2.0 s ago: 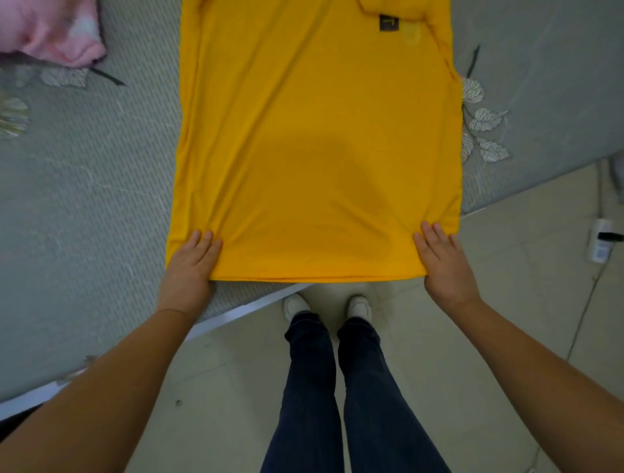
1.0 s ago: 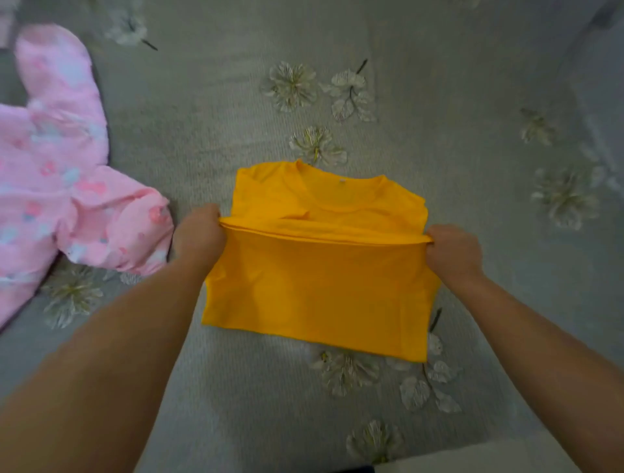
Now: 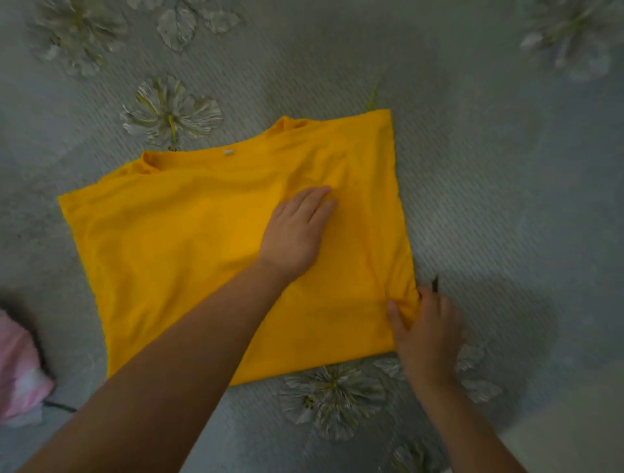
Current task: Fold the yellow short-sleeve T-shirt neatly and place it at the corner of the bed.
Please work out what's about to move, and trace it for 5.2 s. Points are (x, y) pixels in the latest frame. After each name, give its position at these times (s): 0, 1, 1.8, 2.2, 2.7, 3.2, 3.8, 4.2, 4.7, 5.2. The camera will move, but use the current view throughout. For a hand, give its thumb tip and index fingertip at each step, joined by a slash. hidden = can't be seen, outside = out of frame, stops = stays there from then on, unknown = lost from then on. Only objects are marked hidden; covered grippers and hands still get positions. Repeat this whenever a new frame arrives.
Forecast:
yellow T-shirt: (239, 239) (446, 276) (447, 361) (410, 355) (406, 337) outside hidden hidden hidden hidden
left hand: (315, 226)/(323, 208) (403, 130)/(406, 119) (258, 277)/(270, 252) (264, 336)/(300, 275) (253, 315)/(282, 278) (487, 325)/(542, 257) unknown
right hand: (389, 303)/(410, 300) (509, 268)/(506, 269) (379, 413)/(370, 409) (327, 410)/(368, 353) (413, 365)/(408, 336) outside unknown

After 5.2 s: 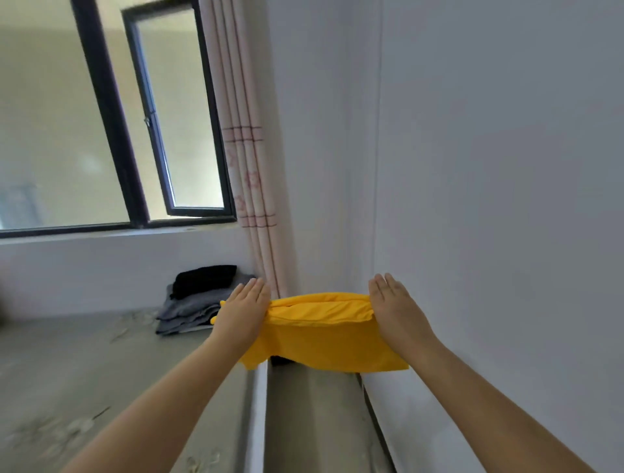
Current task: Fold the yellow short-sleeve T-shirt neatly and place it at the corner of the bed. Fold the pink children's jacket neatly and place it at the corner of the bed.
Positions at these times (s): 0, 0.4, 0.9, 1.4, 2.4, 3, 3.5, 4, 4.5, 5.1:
yellow T-shirt: (320, 332) (260, 309) (215, 276) (197, 260) (194, 281) stops
left hand: (258, 299)/(269, 270) (212, 267)/(217, 248) (181, 251)/(184, 239) (174, 245)/(174, 240) (112, 345)/(100, 344) outside unknown
right hand: (376, 300)/(368, 269) (288, 261)/(283, 243) (242, 242)/(234, 231) (222, 246)/(215, 239) (137, 333)/(126, 326) outside unknown

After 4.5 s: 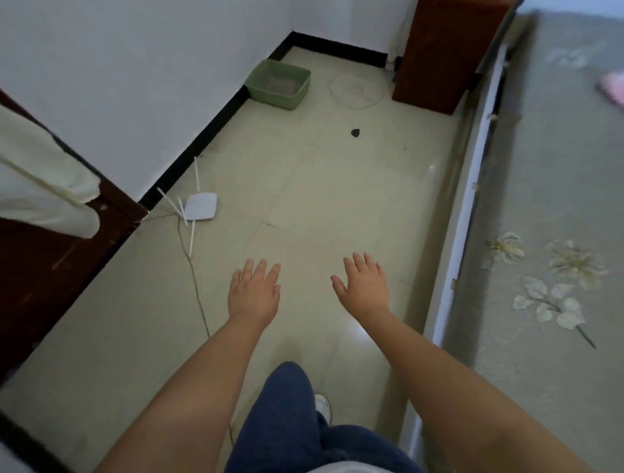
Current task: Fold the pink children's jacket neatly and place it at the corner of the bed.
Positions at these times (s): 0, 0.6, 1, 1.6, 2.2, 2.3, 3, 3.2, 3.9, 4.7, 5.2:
pink children's hooded jacket: (614, 88) (614, 88) (614, 88) (614, 88) outside outside outside (617, 48) outside outside outside
left hand: (276, 279)/(275, 255) (448, 122)/(457, 111) (563, 83)/(575, 77) outside outside outside outside (610, 22)/(606, 26) outside outside outside
right hand: (334, 273)/(346, 253) (497, 145)/(515, 145) (623, 126)/outside outside outside outside outside outside outside outside outside

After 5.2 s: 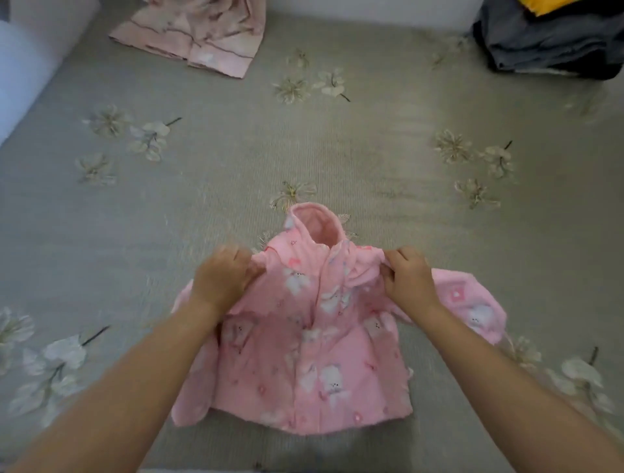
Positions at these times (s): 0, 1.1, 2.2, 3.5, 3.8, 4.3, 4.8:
pink children's hooded jacket: (317, 336) (311, 265) (312, 289) (313, 264) (313, 259) (308, 275) (316, 292)
left hand: (268, 255)/(239, 268) (284, 300)/(265, 277) (268, 296)/(238, 292) (305, 252)/(274, 221) (306, 250)/(275, 220) (258, 234)/(255, 219) (313, 290)/(312, 266)
right hand: (389, 269)/(389, 269) (334, 312)/(341, 282) (338, 291)/(326, 269) (337, 170)/(336, 178) (314, 178)/(319, 182) (353, 235)/(347, 246) (355, 258)/(348, 260)

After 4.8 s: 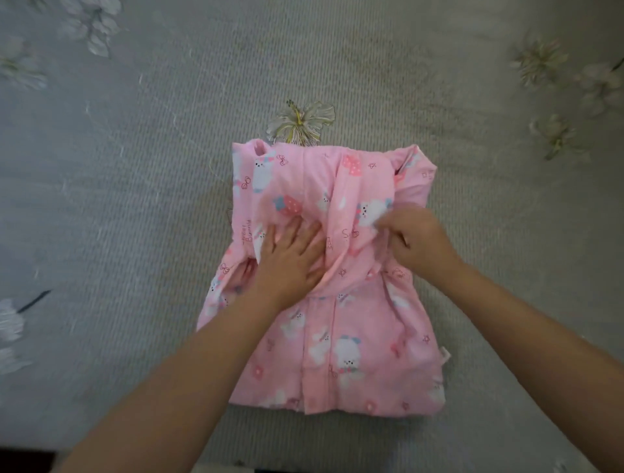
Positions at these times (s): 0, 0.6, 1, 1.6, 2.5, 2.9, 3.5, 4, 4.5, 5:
pink children's hooded jacket: (327, 278) (324, 294) (325, 354) (310, 345) (315, 365) (323, 359) outside hidden hidden hidden
left hand: (321, 263)/(322, 229) (291, 270)/(293, 248) (264, 344)/(278, 315) (257, 425)/(287, 371) (268, 389)/(284, 377) (270, 376)/(270, 375) outside/(599, 407) unknown
right hand: (389, 230)/(376, 229) (360, 215)/(354, 207) (363, 344)/(355, 344) (330, 395)/(335, 364) (350, 437)/(345, 402) (358, 404)/(344, 379) outside unknown

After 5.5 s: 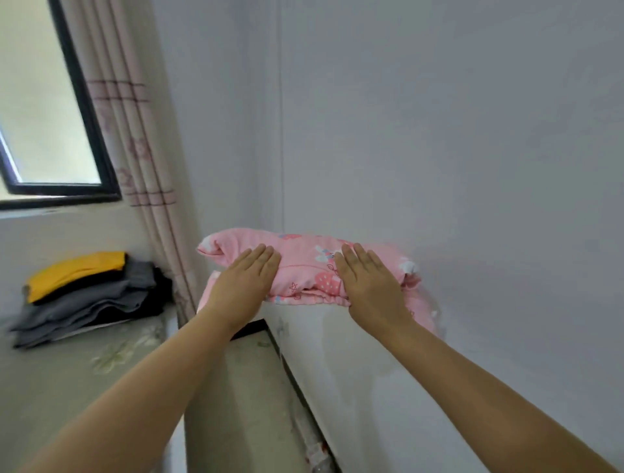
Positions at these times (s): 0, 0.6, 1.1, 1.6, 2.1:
pink children's hooded jacket: (310, 268) (140, 235) (128, 233) (63, 223) (78, 260)
left hand: (232, 308)/(260, 269) (86, 279)/(99, 252) (105, 244)/(107, 225) (35, 228)/(41, 229) (43, 277)/(51, 270)
right hand: (362, 305)/(347, 265) (184, 255)/(167, 233) (160, 247)/(146, 232) (94, 237)/(84, 226) (87, 270)/(80, 265)

